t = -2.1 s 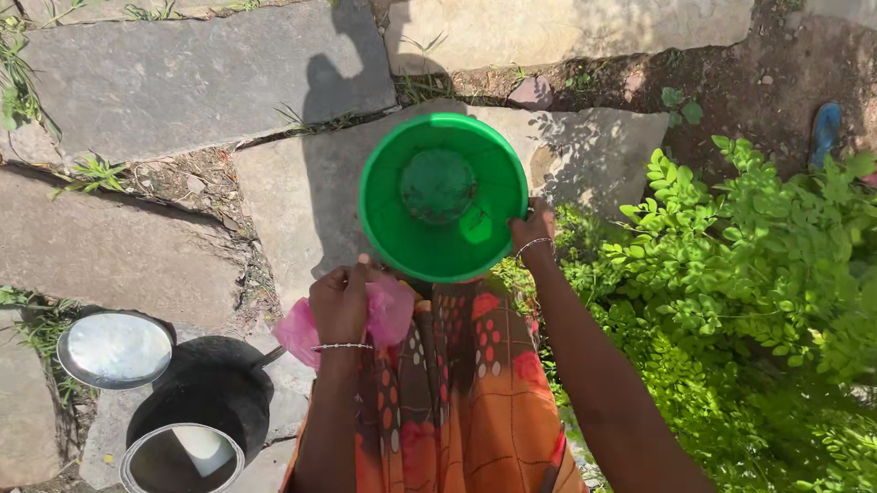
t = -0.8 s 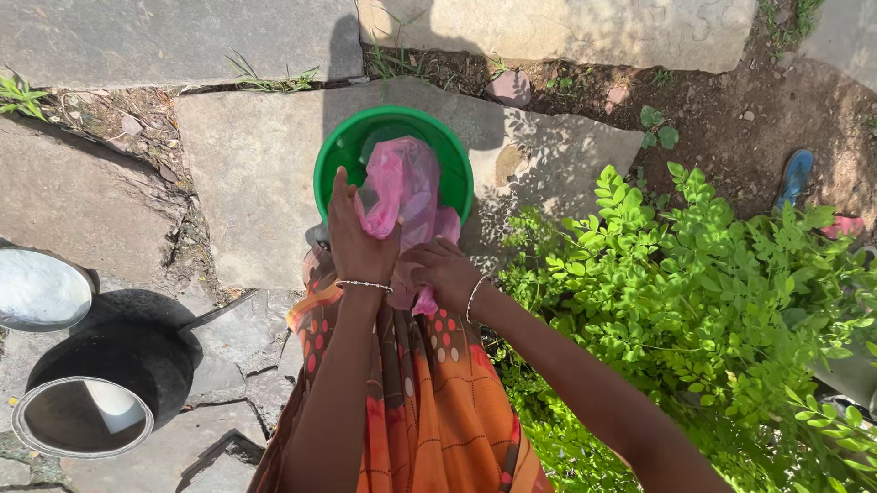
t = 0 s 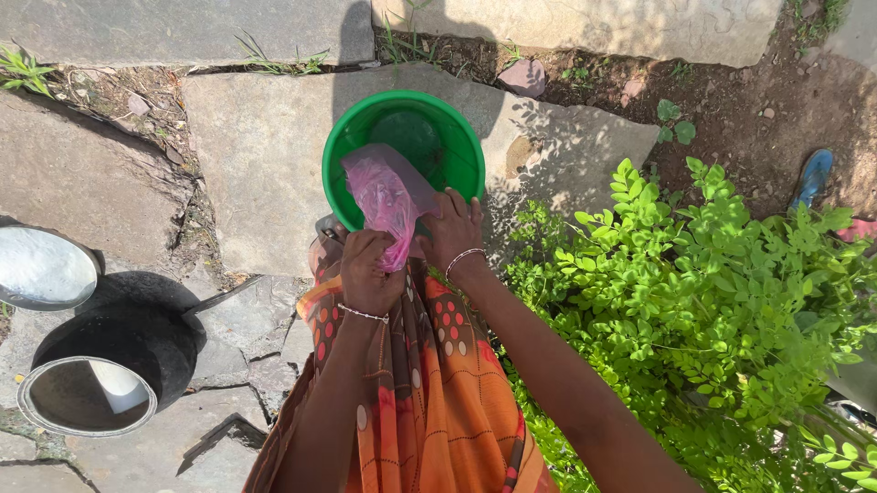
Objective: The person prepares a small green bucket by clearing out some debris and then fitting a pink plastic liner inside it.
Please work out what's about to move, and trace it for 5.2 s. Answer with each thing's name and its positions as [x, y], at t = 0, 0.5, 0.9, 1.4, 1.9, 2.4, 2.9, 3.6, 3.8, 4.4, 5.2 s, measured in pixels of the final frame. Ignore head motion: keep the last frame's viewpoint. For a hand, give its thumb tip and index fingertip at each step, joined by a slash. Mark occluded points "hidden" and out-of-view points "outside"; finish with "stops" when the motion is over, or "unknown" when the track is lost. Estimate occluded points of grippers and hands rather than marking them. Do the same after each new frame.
green plastic bucket: [404, 164] [404, 164] [404, 164] [404, 164] [393, 197] [403, 221] [424, 243] [437, 256] [435, 255] [369, 147] [356, 149]
pink plastic bag: [388, 199] [412, 207] [425, 175] [418, 142] [399, 174] [400, 208] [428, 238] [447, 260] [451, 254] [376, 130] [352, 137]
left hand: [402, 258]/[393, 250] [358, 273]/[356, 256] [361, 178]/[370, 148] [353, 91]/[366, 75] [355, 158]/[336, 137] [359, 213]/[320, 203] [390, 235]/[366, 213] [401, 251]/[388, 223] [395, 249]/[397, 222] [308, 157]/[310, 135] [297, 182]/[295, 177]
right hand: [423, 242]/[427, 225] [494, 211]/[502, 195] [495, 190]/[491, 155] [485, 167]/[477, 128] [466, 167]/[471, 160] [434, 227]/[482, 193] [487, 266]/[497, 234] [494, 300]/[506, 280] [502, 293]/[499, 282] [454, 173]/[444, 148] [428, 120]/[439, 135]

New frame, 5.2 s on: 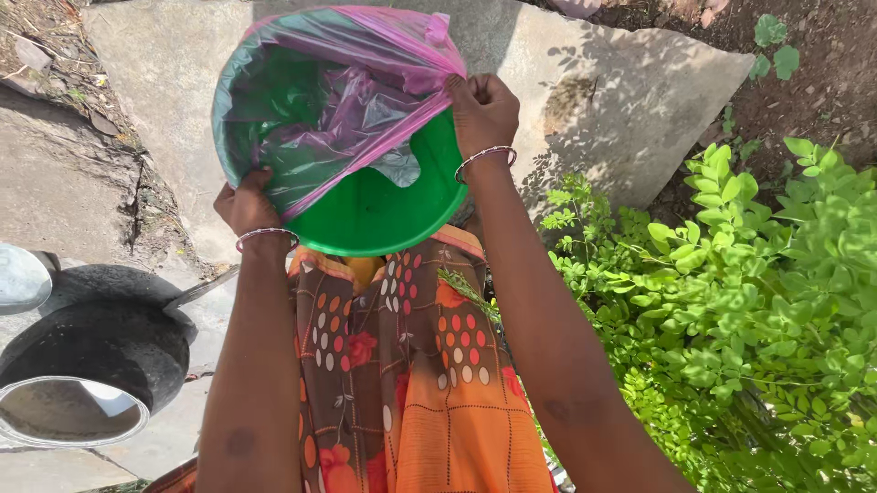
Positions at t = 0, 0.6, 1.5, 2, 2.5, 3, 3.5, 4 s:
green plastic bucket: [343, 134] [365, 198] [370, 196] [372, 197] [382, 196] [406, 137] [420, 140] [431, 132]
pink plastic bag: [336, 107] [320, 194] [360, 216] [351, 212] [337, 226] [402, 189] [426, 185] [427, 163]
left hand: [265, 176]/[262, 167] [261, 250]/[267, 246] [311, 141]/[278, 143] [272, 134]/[270, 127] [248, 128]/[258, 135] [298, 163]/[301, 129] [394, 180]/[354, 117] [368, 79]/[351, 47]
right hand: [449, 77]/[464, 99] [333, 120]/[339, 98] [437, 193]/[444, 131] [428, 191]/[429, 169] [403, 308]/[404, 295] [523, 172]/[514, 136] [540, 150]/[534, 94] [560, 102]/[548, 93]

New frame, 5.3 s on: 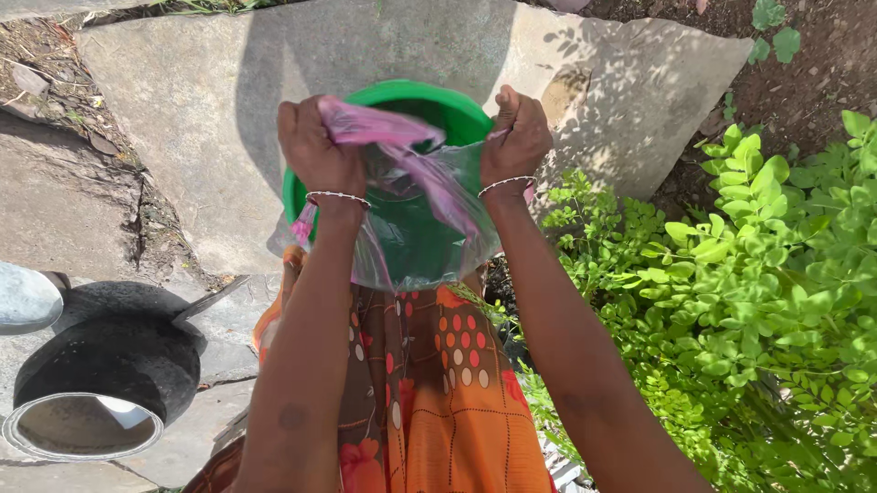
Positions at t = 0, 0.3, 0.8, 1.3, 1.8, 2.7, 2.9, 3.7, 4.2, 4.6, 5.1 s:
green plastic bucket: [397, 185] [406, 205] [390, 199] [386, 195] [409, 182] [385, 198] [371, 198] [216, 274] outside hidden hidden
pink plastic bag: [408, 189] [398, 219] [370, 216] [366, 207] [400, 195] [381, 204] [365, 198] [190, 275] outside hidden hidden
left hand: [346, 113]/[332, 107] [307, 133]/[306, 149] [263, 123]/[253, 159] [287, 134]/[269, 136] [309, 129]/[303, 126] [337, 75]/[321, 68] [242, 40]/[227, 44] outside outside unknown
right hand: [506, 90]/[508, 92] [492, 102]/[483, 123] [425, 169]/[470, 119] [425, 176]/[448, 149] [536, 143]/[531, 153] [479, 151]/[471, 160] [522, 145]/[524, 158] [331, 264]/[366, 259] unknown

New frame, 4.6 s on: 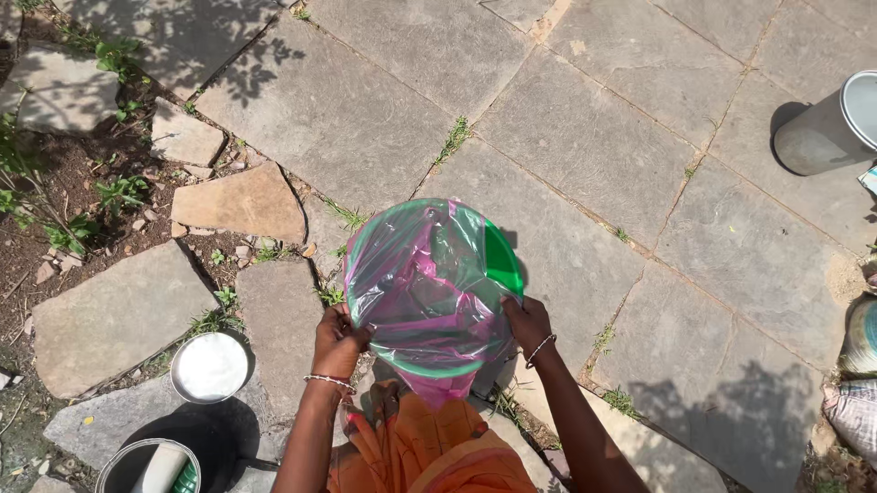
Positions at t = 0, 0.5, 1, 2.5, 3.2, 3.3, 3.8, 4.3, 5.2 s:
green plastic bucket: [434, 288] [371, 156] outside outside outside outside outside outside outside
pink plastic bag: [426, 293] [363, 159] outside outside outside outside outside outside outside
left hand: [371, 327]/[357, 313] [319, 181]/[307, 169] outside outside outside outside outside outside outside
right hand: [505, 296]/[505, 314] [443, 136]/[448, 150] outside outside outside outside outside outside outside

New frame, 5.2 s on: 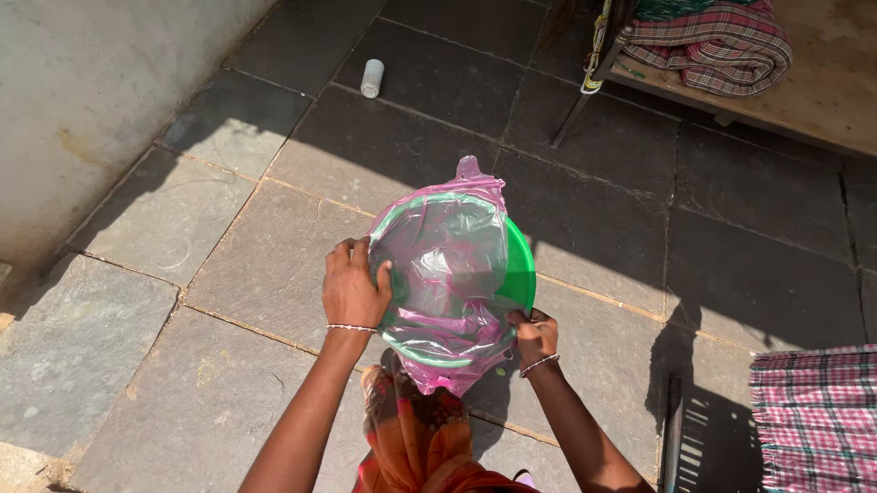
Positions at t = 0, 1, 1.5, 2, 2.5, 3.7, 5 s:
green plastic bucket: [452, 279] [497, 45] outside outside outside outside outside
pink plastic bag: [441, 277] [479, 39] outside outside outside outside outside
left hand: [388, 272]/[366, 249] [448, 41]/[451, 40] outside outside outside outside outside
right hand: [510, 314]/[510, 317] [473, 76]/[457, 67] outside outside outside outside outside

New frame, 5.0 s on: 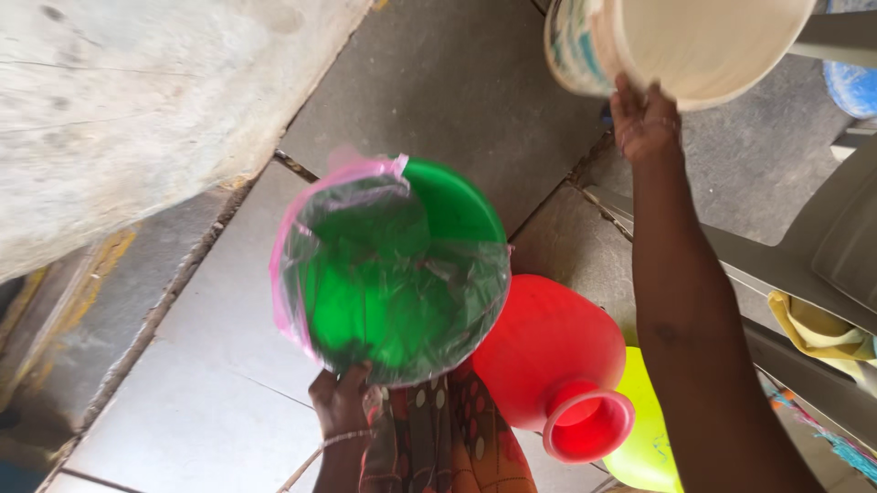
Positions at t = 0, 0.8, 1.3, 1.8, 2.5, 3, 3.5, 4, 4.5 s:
green plastic bucket: [397, 271] [443, 185] [447, 177] [435, 181] [436, 172] [439, 172] [434, 171] [448, 164] [473, 168]
pink plastic bag: [377, 271] [425, 180] [432, 172] [420, 176] [422, 175] [422, 173] [422, 175] [440, 169] [464, 157]
white paint bucket: [678, 44] [678, 62] stops
left hand: [362, 366]/[360, 367] [371, 245]/[373, 238] [373, 239]/[376, 233] [372, 240]/[374, 236] [390, 246]/[385, 250] [362, 203]/[332, 186] [355, 194]/[343, 186] [391, 265]/[358, 268] [409, 173]/[370, 151]
right hand: [653, 89]/[632, 84] [465, 76]/[467, 94] [514, 60]/[513, 77] [531, 110]/[521, 111] [532, 223]/[533, 223] [526, 188]/[519, 175] [443, 89]/[441, 83] [530, 137]/[538, 136] [531, 130]/[567, 77]

